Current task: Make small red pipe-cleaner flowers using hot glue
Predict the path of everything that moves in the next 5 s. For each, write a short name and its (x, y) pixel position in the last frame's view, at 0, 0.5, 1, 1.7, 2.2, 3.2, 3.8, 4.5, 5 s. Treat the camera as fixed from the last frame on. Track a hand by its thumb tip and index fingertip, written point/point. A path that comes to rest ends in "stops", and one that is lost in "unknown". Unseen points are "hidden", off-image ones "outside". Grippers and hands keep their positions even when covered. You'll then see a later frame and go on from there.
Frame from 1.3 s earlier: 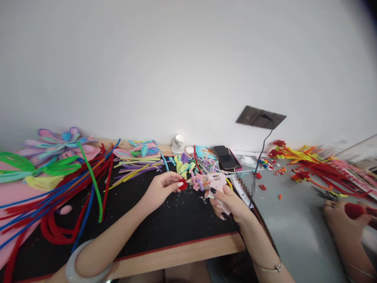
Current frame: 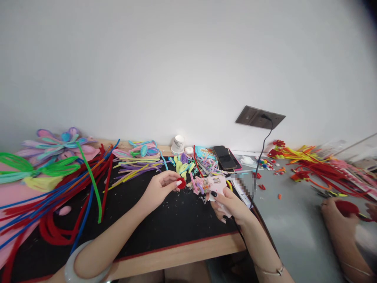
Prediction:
pink hot glue gun: (214, 186) (213, 187) (214, 187) (211, 187) (213, 187) (210, 191) (247, 180) (253, 182) (253, 184)
left hand: (182, 183)/(180, 179) (183, 181)/(178, 181) (182, 179)/(173, 174) (182, 178)/(172, 175) (181, 178)/(173, 175) (179, 177)/(171, 173) (177, 176)/(168, 174) (179, 178)/(169, 176) (180, 179)/(166, 181)
right hand: (212, 193)/(211, 196) (212, 193)/(209, 199) (213, 193)/(209, 197) (208, 194)/(207, 200) (210, 193)/(207, 198) (207, 198)/(208, 202) (245, 187)/(245, 183) (251, 184)/(258, 178) (201, 162)/(199, 160)

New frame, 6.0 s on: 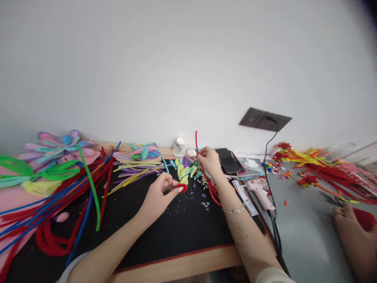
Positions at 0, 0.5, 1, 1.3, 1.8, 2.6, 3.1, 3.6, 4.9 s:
short red pipe cleaner: (197, 149) (197, 162) (195, 174) (196, 175) (196, 178) (196, 178) stops
left hand: (180, 188)/(169, 187) (178, 183)/(171, 175) (180, 188)/(176, 179) (177, 186)/(174, 177) (177, 187)/(174, 178) (177, 187)/(173, 185) (178, 187)/(173, 184) (178, 188)/(174, 184) (180, 187)/(177, 185)
right hand: (200, 156)/(198, 154) (206, 166)/(199, 167) (201, 177)/(192, 174) (200, 180)/(192, 177) (200, 182)/(191, 181) (200, 183)/(191, 183) (200, 184)/(190, 182) (200, 184)/(190, 184) (201, 185)/(189, 185)

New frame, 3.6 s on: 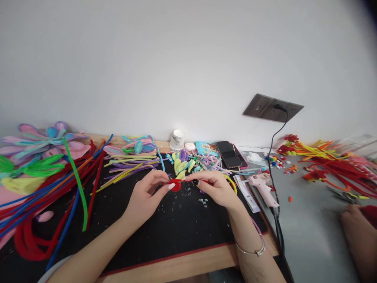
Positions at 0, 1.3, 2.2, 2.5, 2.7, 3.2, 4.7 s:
red pipe-cleaner coil: (176, 186) (176, 186) (176, 186) (176, 186) (175, 186) (175, 186) (169, 176)
left hand: (172, 185)/(167, 182) (173, 185)/(171, 182) (174, 184)/(172, 181) (175, 185)/(172, 179) (175, 185)/(172, 179) (174, 184)/(171, 181) (167, 174)/(162, 171)

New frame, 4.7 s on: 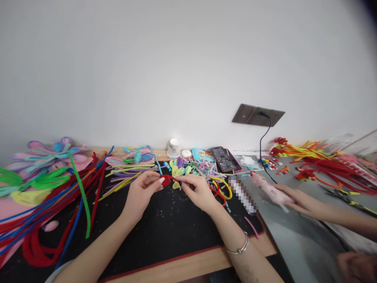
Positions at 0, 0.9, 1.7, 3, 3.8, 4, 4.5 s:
right hand: (184, 183)/(173, 179) (185, 180)/(174, 178) (186, 180)/(175, 178) (182, 184)/(174, 182) (179, 188)/(169, 179) (178, 189)/(168, 178) (176, 192)/(166, 176)

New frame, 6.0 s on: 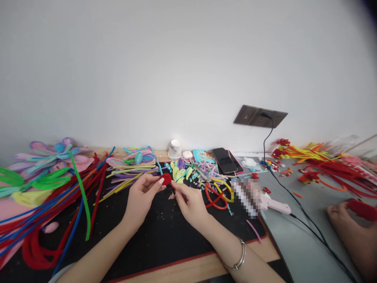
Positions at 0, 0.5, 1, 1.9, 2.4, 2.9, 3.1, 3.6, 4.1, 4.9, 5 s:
red pipe-cleaner coil: (166, 179) (166, 179) (166, 180) (169, 182) (174, 186) (173, 185) (174, 188) stops
short red pipe cleaner: (173, 189) (173, 188) (173, 188) (177, 186) (192, 170) (182, 160) (184, 164) (183, 164) (179, 158) (176, 158) (176, 158)
left hand: (164, 181)/(159, 181) (164, 181)/(160, 182) (164, 181)/(160, 182) (163, 186)/(163, 182) (166, 190)/(168, 189) (167, 191)/(169, 186) (168, 192)/(170, 188) (169, 192)/(162, 184) (171, 192)/(172, 183) (169, 189)/(172, 186) (169, 190)/(172, 186)
right hand: (177, 192)/(169, 184) (177, 192)/(168, 185) (176, 193)/(168, 185) (181, 185)/(175, 183) (182, 184)/(179, 179) (178, 189)/(176, 184) (177, 192)/(174, 186) (179, 191)/(176, 190) (182, 190)/(180, 186) (179, 192)/(177, 186) (178, 192)/(177, 186)

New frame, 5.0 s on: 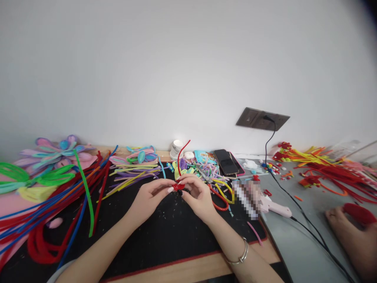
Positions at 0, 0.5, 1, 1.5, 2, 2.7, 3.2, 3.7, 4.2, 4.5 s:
short red pipe cleaner: (179, 158) (178, 156) (168, 153) (169, 154) (168, 154) (166, 152) (166, 154) (165, 153) (165, 153) (170, 151)

